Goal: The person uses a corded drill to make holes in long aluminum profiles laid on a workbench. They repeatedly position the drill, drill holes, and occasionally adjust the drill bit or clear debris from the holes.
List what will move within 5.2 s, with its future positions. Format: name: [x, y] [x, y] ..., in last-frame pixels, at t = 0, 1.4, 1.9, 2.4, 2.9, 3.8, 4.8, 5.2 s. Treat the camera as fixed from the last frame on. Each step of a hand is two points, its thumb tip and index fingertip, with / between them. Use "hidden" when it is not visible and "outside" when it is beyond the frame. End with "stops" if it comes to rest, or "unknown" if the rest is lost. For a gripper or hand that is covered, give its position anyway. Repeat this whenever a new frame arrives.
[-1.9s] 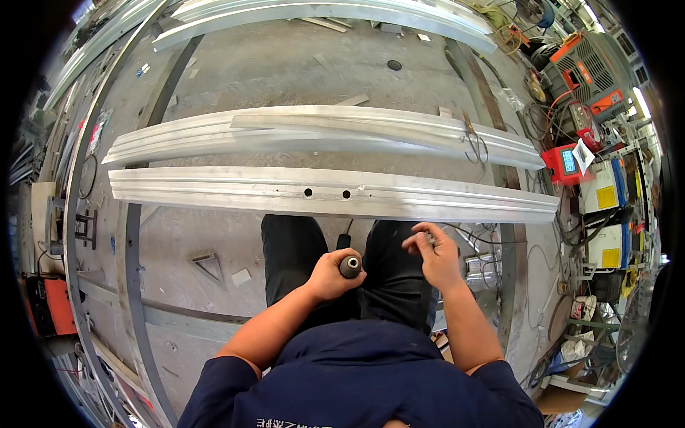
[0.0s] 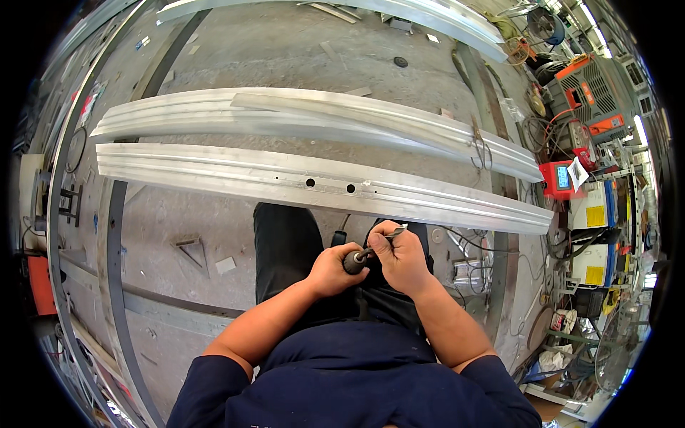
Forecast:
blue-gray corded electric drill: [352, 262] [355, 263] [354, 262] [355, 263] [353, 259] [353, 260] [378, 248] [372, 249]
steel twist drill bit: [390, 238] [399, 225] [389, 237] [379, 241] [380, 237] [376, 244] [426, 213] [418, 216]
left hand: [368, 272]/[363, 258] [368, 272]/[361, 261] [368, 272]/[360, 260] [368, 273]/[365, 257] [367, 270]/[362, 251] [368, 272]/[365, 255] [386, 266]/[381, 259] [380, 270]/[373, 264]
right hand: [370, 237]/[372, 244] [388, 226]/[372, 238] [372, 239]/[358, 244] [360, 246]/[350, 237] [369, 266]/[372, 231] [367, 271]/[363, 242] [386, 245]/[385, 232] [383, 253]/[387, 250]

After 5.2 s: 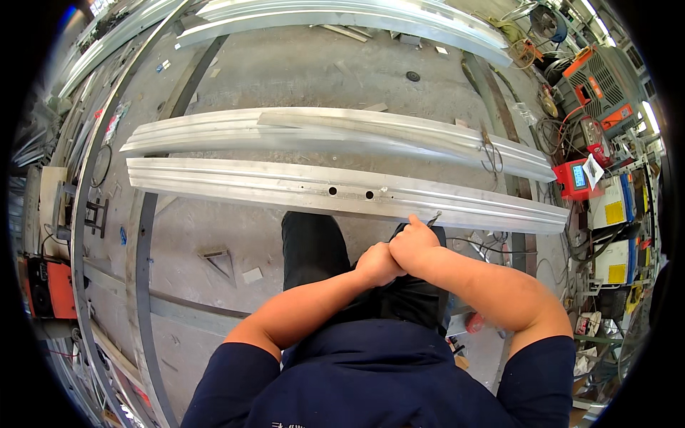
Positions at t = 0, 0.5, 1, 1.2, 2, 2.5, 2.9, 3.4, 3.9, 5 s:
blue-gray corded electric drill: [392, 253] [395, 260] [371, 260] [350, 259] [401, 223] [501, 210] [493, 211] [479, 218] [477, 205] [464, 167]
steel twist drill bit: [433, 219] [441, 233] [390, 237] [355, 245] [295, 119] [412, 154] [421, 169] [404, 190] [400, 185] [390, 169]
left hand: [400, 273]/[393, 268] [404, 279]/[395, 277] [382, 275]/[378, 270] [365, 273]/[361, 268] [340, 153]/[348, 165] [449, 166]/[454, 186] [457, 175]/[460, 191] [447, 188]/[451, 204] [442, 175]/[450, 192] [430, 150]/[445, 165]
right hand: [401, 255]/[406, 253] [409, 265]/[412, 260] [445, 247]/[455, 218] [413, 227]/[419, 190] [463, 289]/[432, 207] [559, 241]/[523, 186] [542, 234]/[516, 194] [516, 234]/[494, 197] [514, 224]/[493, 189] [499, 171]/[478, 157]

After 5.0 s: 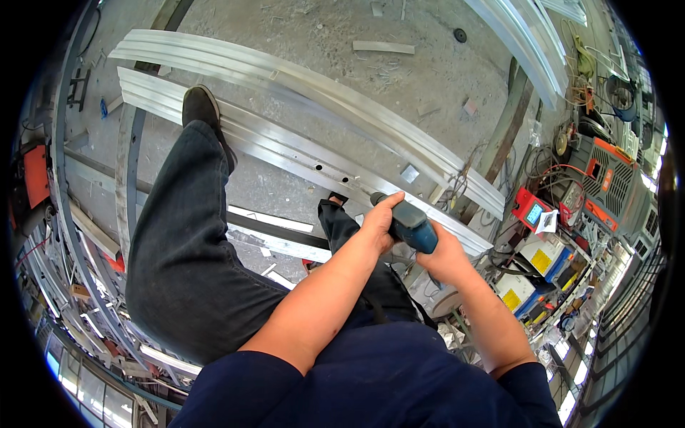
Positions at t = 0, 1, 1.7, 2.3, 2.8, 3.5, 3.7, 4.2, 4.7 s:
blue-gray corded electric drill: [411, 225] [404, 245] [401, 245] [398, 243] [400, 241] [398, 249] [397, 249] [392, 251] [395, 246]
left hand: [402, 191]/[406, 202] [405, 205]/[405, 218] [398, 209]/[398, 217] [393, 207]/[395, 217] stops
right hand: [420, 256]/[425, 226] [413, 280]/[425, 244] [411, 277]/[419, 240] [409, 275]/[416, 237] [418, 272]/[418, 229] [413, 282]/[417, 239] [410, 281]/[416, 238] [403, 283]/[411, 239] [409, 278]/[415, 234]

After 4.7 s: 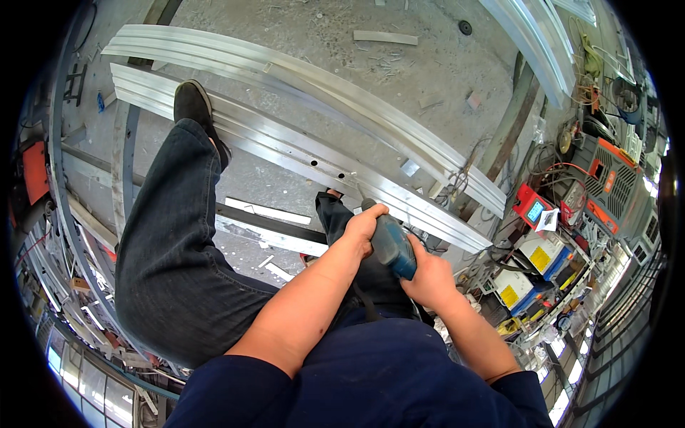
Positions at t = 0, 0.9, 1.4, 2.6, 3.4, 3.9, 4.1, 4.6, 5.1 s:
blue-gray corded electric drill: [392, 245] [391, 242] [387, 250] [376, 256] [376, 256] [380, 253] [380, 249] [389, 250] [430, 263]
steel twist drill bit: [361, 192] [357, 190] [362, 192] [360, 191] [360, 191] [361, 192] [362, 190] [359, 192] [419, 136]
left hand: [386, 206]/[388, 213] [385, 203]/[387, 211] [385, 208]/[387, 217] [380, 221]/[382, 229] [380, 221]/[382, 229] [382, 218]/[384, 227] [380, 215]/[385, 223] [388, 214]/[390, 223] [446, 206]/[449, 220]
right hand: [405, 279]/[412, 234] [406, 275]/[411, 232] [399, 286]/[408, 240] [387, 293]/[397, 246] [389, 292]/[397, 245] [395, 289]/[401, 243] [404, 282]/[400, 237] [404, 285]/[408, 238] [421, 300]/[453, 265]

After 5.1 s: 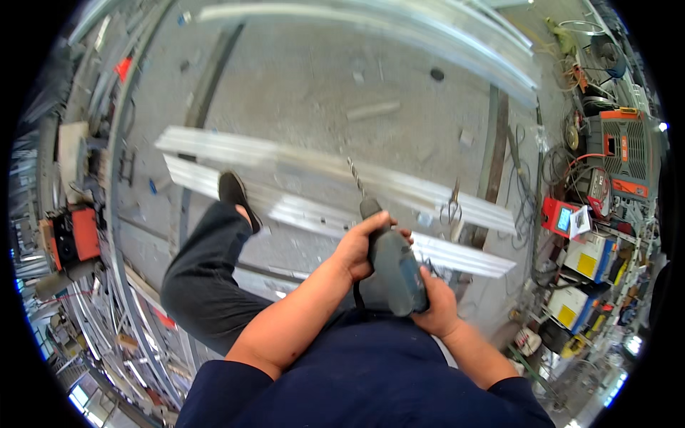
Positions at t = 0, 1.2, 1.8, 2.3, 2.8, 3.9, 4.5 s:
blue-gray corded electric drill: [395, 267] [363, 253] [384, 254] [392, 282] [391, 279] [385, 272] [385, 267]
steel twist drill bit: [355, 177] hidden [316, 203] [363, 241] [359, 236] [354, 235] hidden
left hand: [384, 217]/[399, 230] [373, 251]/[367, 246] [357, 207]/[366, 215] [395, 253]/[394, 261] [390, 254]/[390, 262] [383, 248]/[387, 255] [386, 245]/[388, 249]
right hand: [408, 307]/[419, 267] [367, 242]/[366, 236] [401, 297]/[408, 247] [403, 306]/[405, 271] [399, 302]/[400, 266] [401, 289]/[393, 255] [394, 288]/[394, 260]

